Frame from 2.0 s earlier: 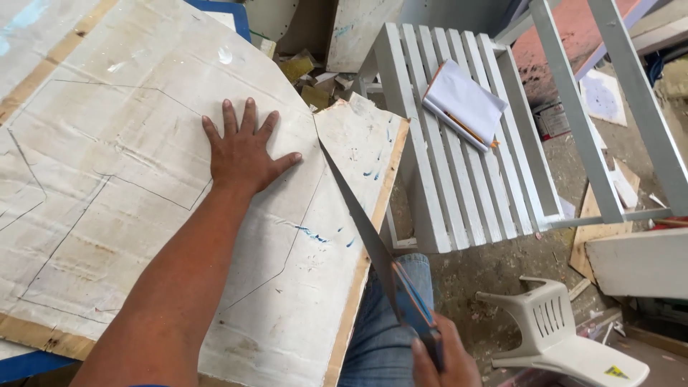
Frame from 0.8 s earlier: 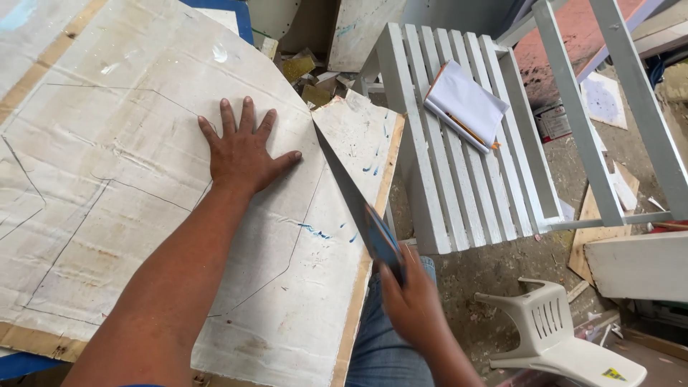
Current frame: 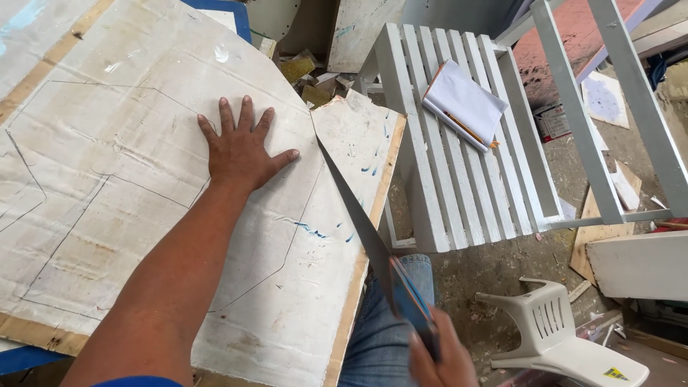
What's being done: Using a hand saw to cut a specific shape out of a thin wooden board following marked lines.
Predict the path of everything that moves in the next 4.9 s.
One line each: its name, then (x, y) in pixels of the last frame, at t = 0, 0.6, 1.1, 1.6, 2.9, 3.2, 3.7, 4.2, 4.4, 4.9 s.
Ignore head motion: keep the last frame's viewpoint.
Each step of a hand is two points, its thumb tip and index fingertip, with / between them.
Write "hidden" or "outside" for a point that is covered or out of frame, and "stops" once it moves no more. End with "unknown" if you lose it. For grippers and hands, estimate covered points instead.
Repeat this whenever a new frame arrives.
hand saw with blue handle: (387, 263) (380, 229) (337, 153) (373, 229) (324, 134) (358, 199) (345, 177) (357, 200) (393, 273) (322, 133)
right hand: (411, 329)/(411, 308) (411, 298)/(422, 249) (353, 198)/(352, 185) (394, 291)/(392, 263) (335, 168)/(336, 157) (375, 257)/(369, 246) (359, 229)/(361, 209) (374, 259)/(373, 236) (420, 347)/(426, 310) (338, 169)/(340, 151)

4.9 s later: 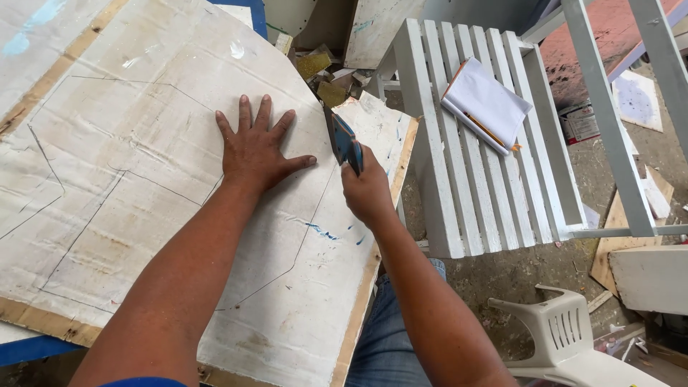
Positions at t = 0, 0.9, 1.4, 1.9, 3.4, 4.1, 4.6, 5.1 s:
hand saw with blue handle: (338, 133) (337, 124) (419, 279) (340, 136) (407, 282) (371, 201) (365, 192) (376, 216)
right hand: (353, 171)/(355, 151) (351, 168)/(356, 149) (456, 359)/(466, 319) (349, 176)/(357, 150) (435, 361)/(446, 316) (385, 254)/(391, 225) (379, 246)/(382, 218) (394, 282)/(395, 254)

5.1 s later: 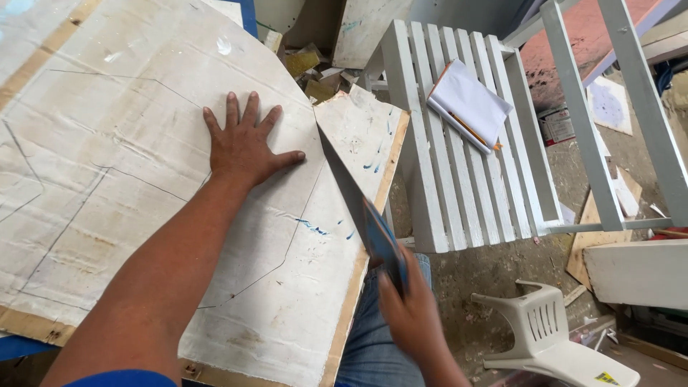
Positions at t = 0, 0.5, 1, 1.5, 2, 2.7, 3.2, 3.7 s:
hand saw with blue handle: (364, 215) (344, 172) (346, 185) (360, 202) (376, 241) (333, 153) (393, 237) (330, 147)
right hand: (383, 278)/(383, 252) (357, 220)/(363, 196) (356, 238)/(367, 210) (373, 257)/(381, 229) (402, 314)/(408, 281) (352, 182)/(358, 150) (433, 307)/(437, 251) (342, 173)/(348, 135)

